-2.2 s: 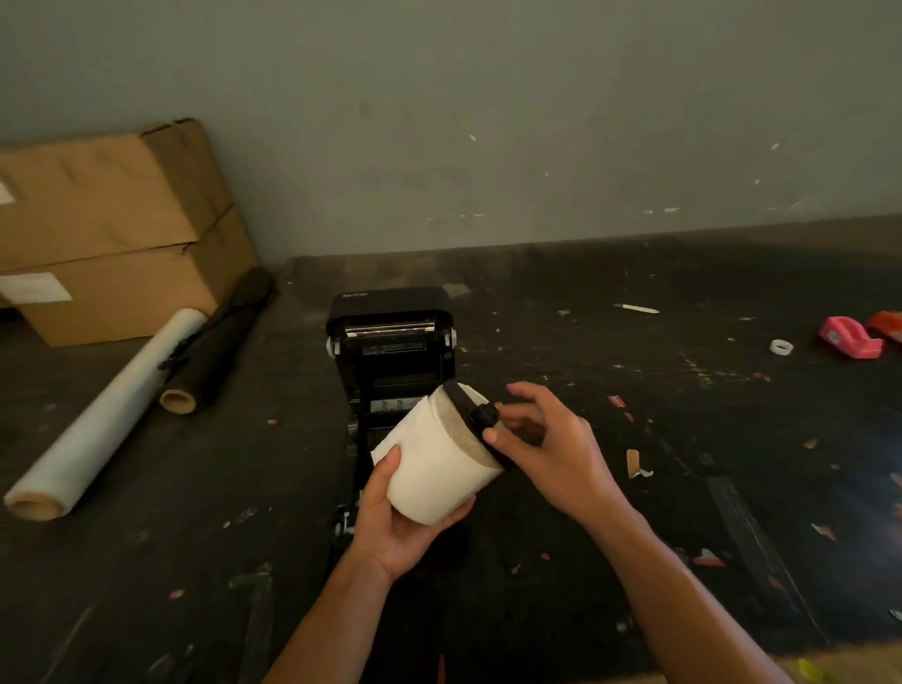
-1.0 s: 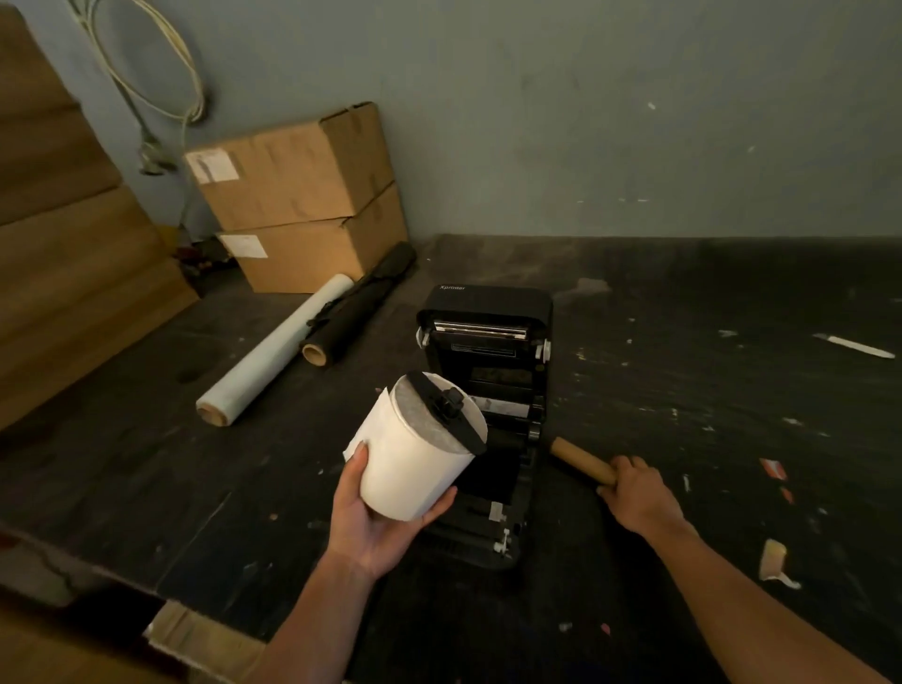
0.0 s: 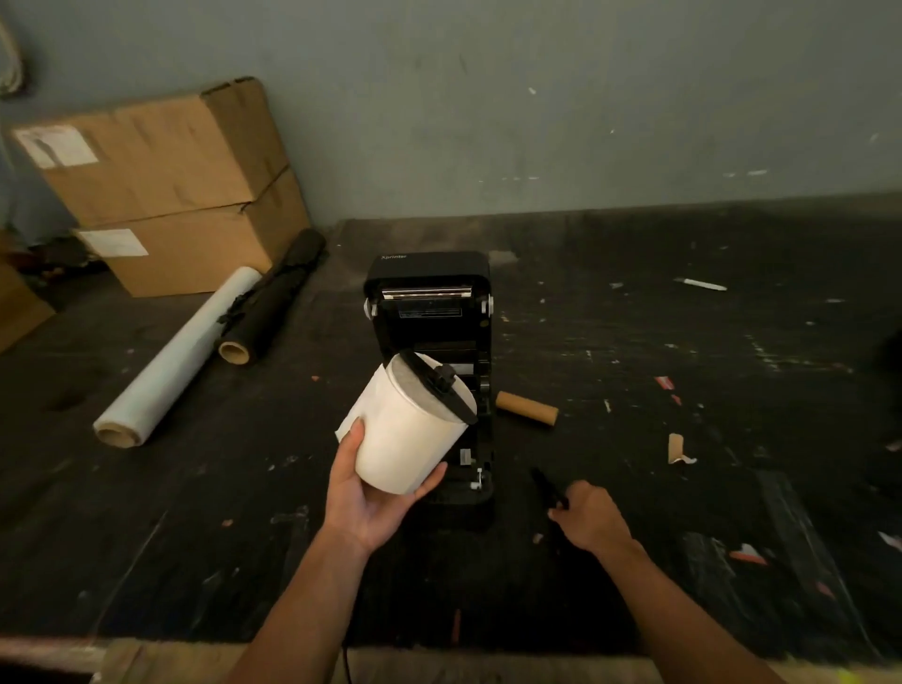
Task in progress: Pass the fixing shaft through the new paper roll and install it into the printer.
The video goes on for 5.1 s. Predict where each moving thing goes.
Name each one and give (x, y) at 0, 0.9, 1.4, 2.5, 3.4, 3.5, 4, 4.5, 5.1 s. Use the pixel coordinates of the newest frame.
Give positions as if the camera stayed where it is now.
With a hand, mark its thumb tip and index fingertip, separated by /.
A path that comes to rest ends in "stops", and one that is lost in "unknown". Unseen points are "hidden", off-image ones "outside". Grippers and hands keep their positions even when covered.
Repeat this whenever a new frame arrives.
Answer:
white paper roll: (409, 424) (491, 435) (488, 418) (571, 375) (469, 377) (450, 384) (384, 408) (402, 406) (460, 374)
black fixing shaft with end tab: (441, 381) (532, 396) (562, 391) (498, 372) (546, 357) (521, 363) (445, 388) (465, 398) (401, 367)
black plastic fixing tab: (550, 492) hidden hidden (506, 367) hidden hidden hidden hidden (409, 359)
left hand: (372, 422)/(389, 404) (442, 422)/(483, 410) (478, 403)/(496, 389) (490, 338)/(506, 327) (406, 345)/(438, 354) (390, 359)/(419, 367) (363, 396)/(379, 399) (361, 382)/(386, 385) (400, 363)/(413, 360)
right hand: (548, 511)/(558, 504) (538, 445)/(523, 436) (507, 416)/(545, 351) (620, 363)/(615, 346) (500, 371)/(523, 327) (469, 382)/(497, 334) (391, 397)/(433, 358) (428, 390)/(462, 374) (490, 368)/(498, 367)

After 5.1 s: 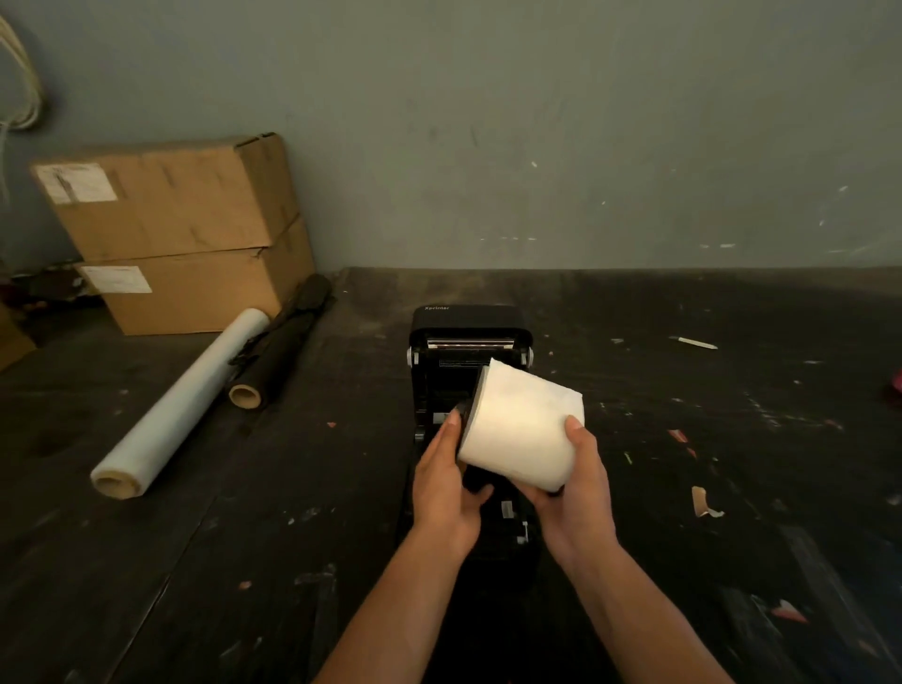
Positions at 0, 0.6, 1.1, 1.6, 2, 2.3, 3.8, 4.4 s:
white paper roll: (523, 424) (467, 434) (503, 498) (495, 474) (518, 415) (527, 398) (499, 419) (505, 412)
black fixing shaft with end tab: (462, 416) (519, 444) (529, 547) (497, 510) (500, 442) (496, 422) (438, 419) (450, 413)
left hand: (464, 413)/(472, 409) (435, 434)/(446, 424) (467, 470)/(493, 475) (465, 421)/(495, 455) (453, 379)/(488, 420) (477, 377)/(483, 401) (477, 393)/(476, 358) (479, 402)/(466, 357)
right hand: (558, 419)/(555, 418) (505, 442)/(507, 431) (527, 469)/(492, 426) (522, 485)/(497, 416) (527, 443)/(554, 382) (524, 427)/(566, 371) (521, 428)/(508, 418) (525, 427)/(506, 397)

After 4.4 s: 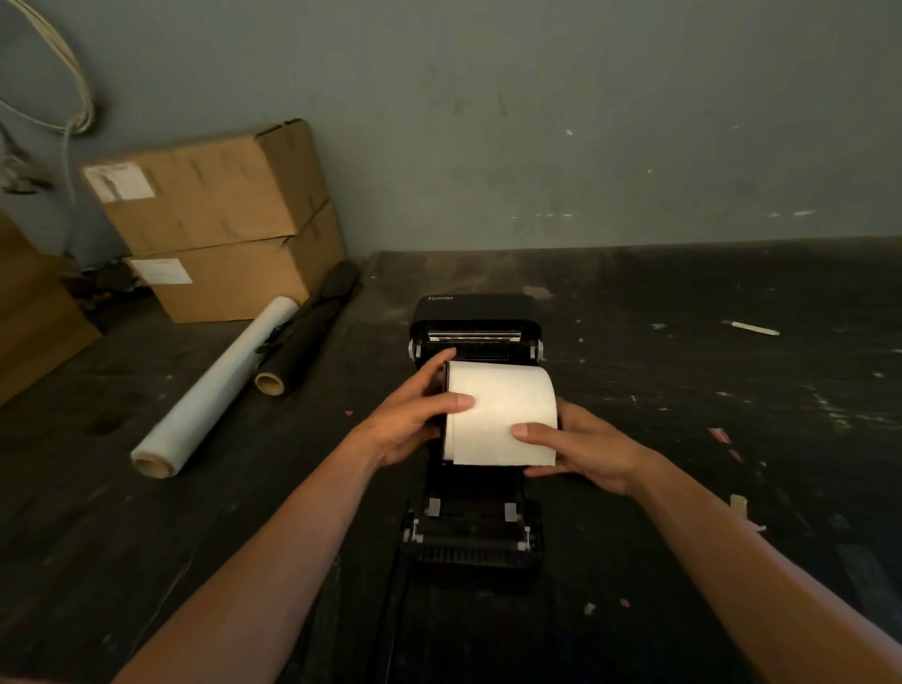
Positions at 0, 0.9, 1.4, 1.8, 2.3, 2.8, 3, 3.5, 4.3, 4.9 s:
white paper roll: (500, 413) (471, 421) (468, 427) (463, 433) (469, 421) (465, 414) (466, 413) (466, 412) (461, 424) (471, 450)
black fixing shaft with end tab: (441, 413) (521, 419) (516, 408) (512, 399) (507, 389) (501, 387) (502, 385) (507, 384) (504, 406) (516, 442)
black plastic fixing tab: hidden (515, 405) (510, 416) (506, 413) (506, 383) (491, 373) (491, 372) (490, 377) (494, 394) hidden
left hand: (470, 402)/(465, 352) (444, 425)/(448, 398) (442, 439)/(450, 408) (442, 447)/(451, 417) (438, 440)/(449, 413) (433, 437)/(443, 412) (435, 438)/(445, 414) (432, 434)/(440, 403) (434, 432)/(438, 401) (446, 459)/(447, 420)
right hand: (515, 433)/(506, 395) (477, 442)/(492, 388) (471, 454)/(498, 398) (468, 454)/(499, 391) (511, 381)/(504, 361) (496, 399)/(498, 364) (514, 373)/(494, 370) (498, 396)/(501, 375) (503, 416)/(500, 397) (518, 453)/(515, 431)

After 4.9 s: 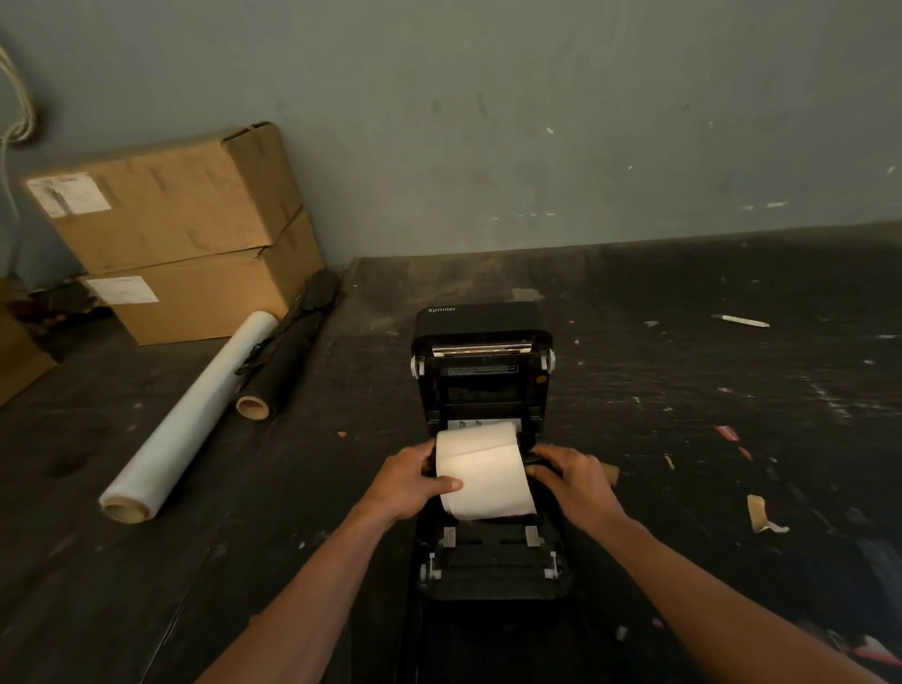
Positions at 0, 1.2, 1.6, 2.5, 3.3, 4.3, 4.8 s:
white paper roll: (483, 471) (485, 472) (484, 470) (487, 466) (485, 472) (496, 462) (515, 465)
black fixing shaft with end tab: (530, 458) (533, 463) (532, 460) (534, 452) (530, 460) (547, 452) (564, 431)
left hand: (458, 483)/(454, 439) (464, 478)/(455, 436) (463, 478)/(453, 437) (468, 465)/(452, 422) (470, 472)/(449, 434) (486, 452)/(461, 416) (501, 461)/(470, 428)
right hand: (533, 470)/(527, 446) (535, 468)/(529, 449) (534, 468)/(528, 448) (535, 460)/(529, 437) (534, 469)/(530, 447) (543, 463)/(536, 437) (559, 447)/(551, 419)

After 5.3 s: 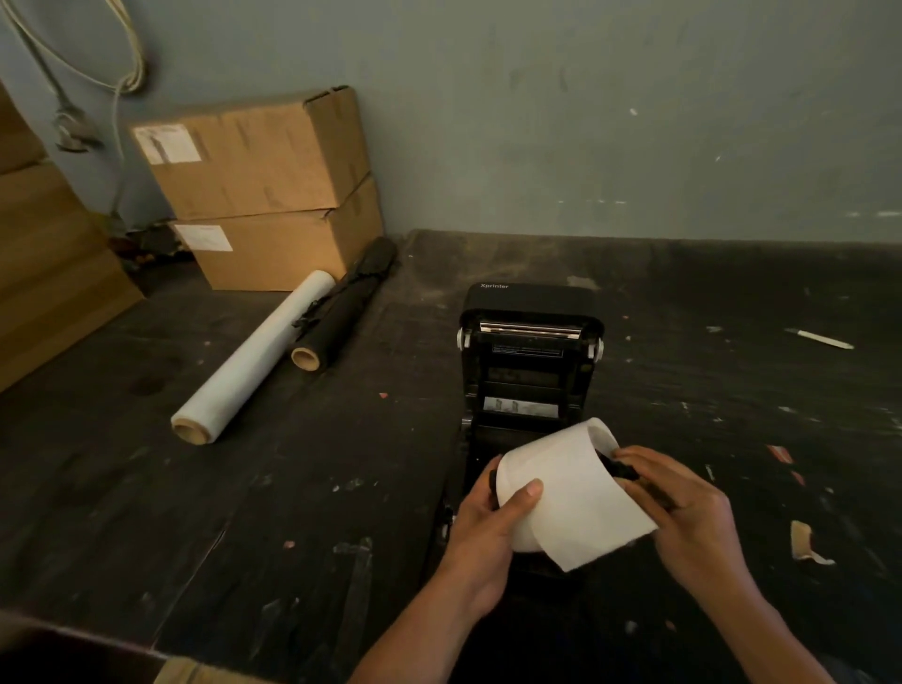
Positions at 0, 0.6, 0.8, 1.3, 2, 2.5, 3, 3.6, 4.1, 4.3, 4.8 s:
white paper roll: (569, 492) (516, 416) (511, 418) (537, 440) (530, 451) stops
black fixing shaft with end tab: (620, 470) (566, 404) (450, 401) hidden hidden hidden hidden hidden hidden hidden (575, 445)
left hand: (550, 490)/(526, 452) (498, 410)/(487, 389) (497, 406)/(483, 383) (528, 428)/(498, 388) (521, 430)/(499, 415) (518, 433)/(493, 414) (517, 435)/(491, 419) (515, 433)/(488, 421) (517, 432)/(492, 421) (520, 434)/(494, 420) (512, 420)/(498, 422)
right hand: (616, 493)/(611, 452) (564, 420)/(556, 389) (563, 425)/(551, 404) (584, 455)/(569, 432) (576, 455)/(562, 433) (574, 456)/(561, 432) (571, 458)/(562, 433) (583, 474)/(584, 437) (576, 481)/(578, 439) (573, 477)/(575, 438) (573, 450)/(567, 438)

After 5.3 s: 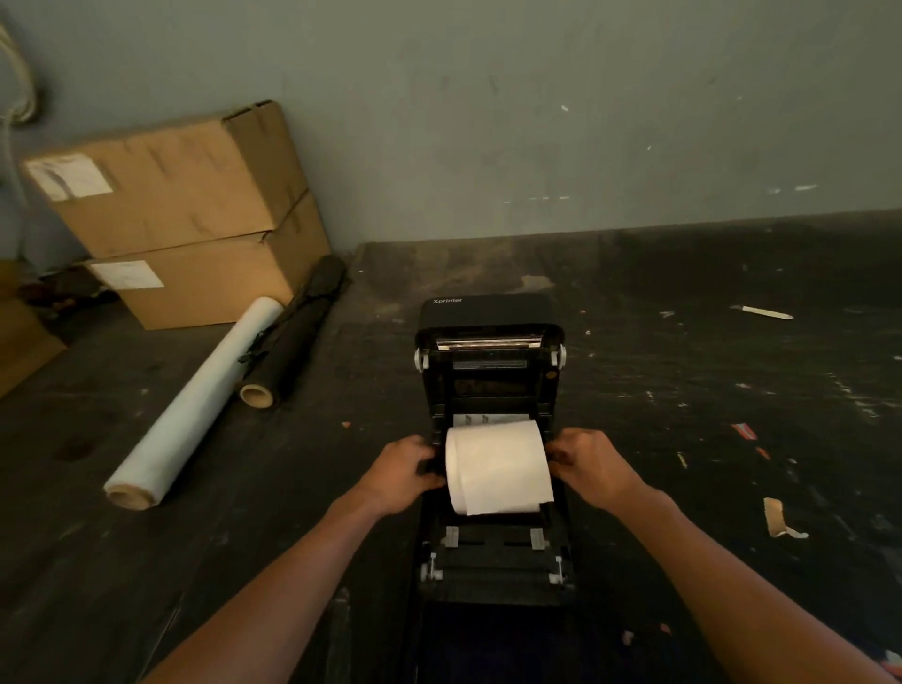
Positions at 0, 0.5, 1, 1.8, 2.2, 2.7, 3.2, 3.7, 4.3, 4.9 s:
white paper roll: (498, 467) (501, 472) (499, 471) (496, 489) (491, 496) (492, 482) stops
left hand: (442, 480)/(444, 470) (443, 479)/(449, 451) (444, 467)/(452, 457) (466, 518)/(459, 515) (461, 529)/(456, 529) (459, 500)/(456, 506) (456, 499)/(453, 511) (458, 510)/(457, 518) (462, 513)/(457, 521) (459, 514)/(449, 519)
right hand: (548, 462)/(535, 448) (550, 463)/(537, 458) (524, 460)/(532, 446) (529, 517)/(531, 499) (521, 542)/(522, 517) (525, 507)/(528, 483) (521, 507)/(525, 490) (526, 507)/(528, 498) (525, 517)/(529, 507) (528, 521)/(532, 492)

